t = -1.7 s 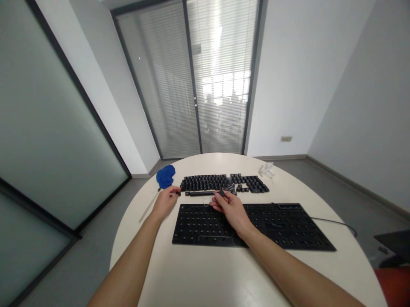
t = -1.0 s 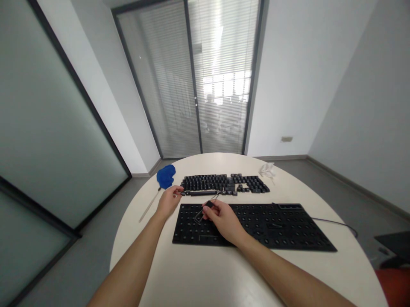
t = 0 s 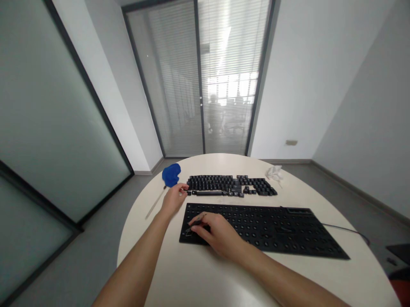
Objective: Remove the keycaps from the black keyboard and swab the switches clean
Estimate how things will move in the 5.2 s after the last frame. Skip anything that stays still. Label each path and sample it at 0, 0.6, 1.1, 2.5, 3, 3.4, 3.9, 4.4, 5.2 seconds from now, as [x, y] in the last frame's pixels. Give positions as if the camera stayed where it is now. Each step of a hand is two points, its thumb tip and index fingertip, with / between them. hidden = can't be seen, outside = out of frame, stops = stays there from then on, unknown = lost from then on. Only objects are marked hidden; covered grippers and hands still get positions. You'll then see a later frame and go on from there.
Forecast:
wire keycap puller with black grip: [196, 223] [192, 218] [222, 192] [248, 198] [249, 200] [246, 201] [244, 200] [243, 202] [245, 204]
small black keycap: [184, 237] [185, 236] [199, 199] [216, 215] [218, 213] [207, 210] [194, 206] [185, 191] [189, 193]
left hand: [186, 193]/[189, 187] [187, 186]/[187, 185] [202, 194]/[205, 192] [226, 208]/[230, 208] [228, 209]/[228, 212] [213, 200]/[218, 199] [209, 209]/[213, 209] [191, 192]/[190, 188] [191, 194]/[191, 188]
right hand: [192, 228]/[188, 226] [188, 224]/[187, 225] [214, 192]/[212, 195] [239, 200]/[232, 200] [237, 204]/[231, 206] [235, 205]/[230, 207] [232, 203]/[229, 205] [233, 205]/[231, 207] [234, 206]/[232, 209]

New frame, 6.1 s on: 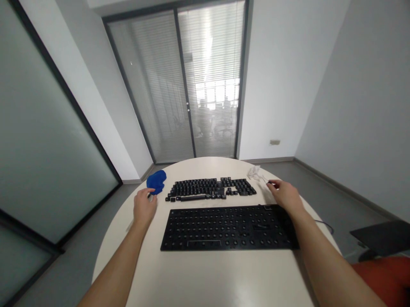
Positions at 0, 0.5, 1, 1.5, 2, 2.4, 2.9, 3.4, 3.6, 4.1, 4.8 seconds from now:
wire keycap puller with black grip: [272, 185] [268, 190] [265, 188] [264, 190] stops
long white cleaning brush: [149, 195] [144, 201] [146, 202] [157, 194] [193, 210] [195, 206] [198, 209] [197, 219] [191, 224] [195, 216] [190, 212]
black keyboard: [238, 228] [238, 228] [238, 228] [238, 228] [238, 228] [237, 227] [238, 225] [237, 226] [239, 227] [241, 227] [247, 227]
left hand: [154, 195]/[155, 190] [149, 201]/[147, 195] [144, 203]/[146, 200] [159, 196]/[162, 194] [187, 206]/[188, 206] [183, 214]/[186, 212] [181, 213]/[186, 209] [173, 210]/[176, 208] [171, 210]/[172, 210] [172, 211]/[173, 213] [176, 217]/[179, 210]
right hand: [267, 184]/[268, 182] [271, 190]/[270, 188] [272, 195]/[267, 188] [239, 187]/[237, 187] [197, 218]/[199, 227] [201, 213]/[206, 223] [203, 214]/[204, 219] [207, 223]/[200, 219] [202, 228]/[193, 224] [202, 219]/[198, 216] [198, 215]/[195, 213]

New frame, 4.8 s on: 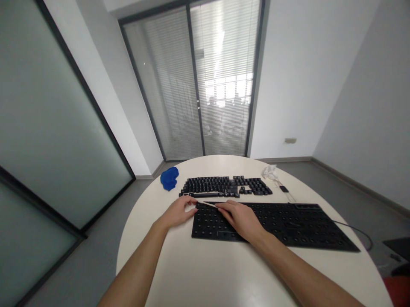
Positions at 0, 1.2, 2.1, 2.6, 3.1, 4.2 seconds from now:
long white cleaning brush: [211, 206] [212, 203] [214, 207] [216, 215] [216, 215] [221, 205]
right hand: [220, 209]/[215, 207] [222, 208]/[217, 206] [222, 211]/[216, 208] [226, 218]/[218, 216] [227, 218]/[220, 215] [231, 209]/[226, 208]

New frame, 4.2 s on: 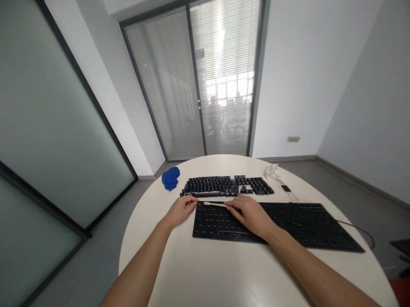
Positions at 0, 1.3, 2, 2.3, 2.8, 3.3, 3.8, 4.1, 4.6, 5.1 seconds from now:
long white cleaning brush: [218, 204] [216, 209] [210, 228] [212, 221] [212, 219] [214, 213] [215, 212] stops
right hand: [228, 207]/[224, 206] [225, 212]/[222, 211] [222, 227]/[217, 228] [224, 220]/[219, 220] [224, 217]/[220, 218] [225, 212]/[222, 213] [226, 212]/[223, 212] [226, 211]/[223, 210] [226, 209]/[223, 208] [230, 211]/[220, 207]

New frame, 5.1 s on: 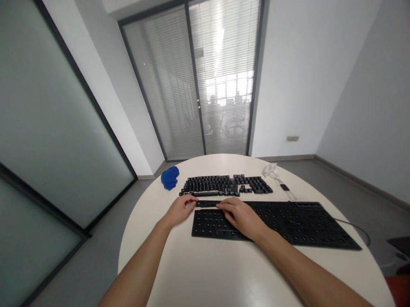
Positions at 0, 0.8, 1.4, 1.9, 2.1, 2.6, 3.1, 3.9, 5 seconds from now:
long white cleaning brush: [210, 208] [212, 202] [213, 199] [214, 201] [216, 202] [217, 205] [217, 206] [218, 210] [220, 216]
right hand: [225, 210]/[216, 207] [232, 207]/[220, 203] [232, 205]/[222, 202] [233, 206]/[223, 204] [235, 205]/[226, 204] [234, 207]/[227, 207] [235, 208]/[227, 208] [237, 210]/[231, 212] [239, 212]/[233, 213]

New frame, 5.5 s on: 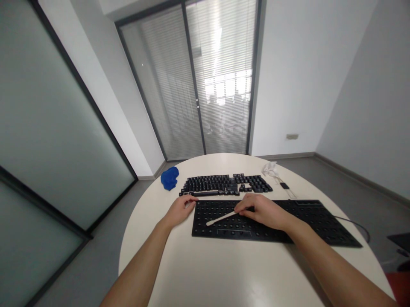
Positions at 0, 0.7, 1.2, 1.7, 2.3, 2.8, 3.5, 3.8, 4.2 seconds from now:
long white cleaning brush: [222, 217] [222, 222] [219, 222] [216, 223] [211, 222] [215, 221] [222, 221] [225, 222] [227, 219]
right hand: [240, 211]/[234, 213] [240, 215]/[235, 217] [237, 215]/[232, 217] [235, 216]/[230, 219] [229, 219]/[224, 221] [233, 217]/[227, 220] [242, 216]/[236, 220] [245, 217]/[239, 219] [246, 213]/[240, 216]

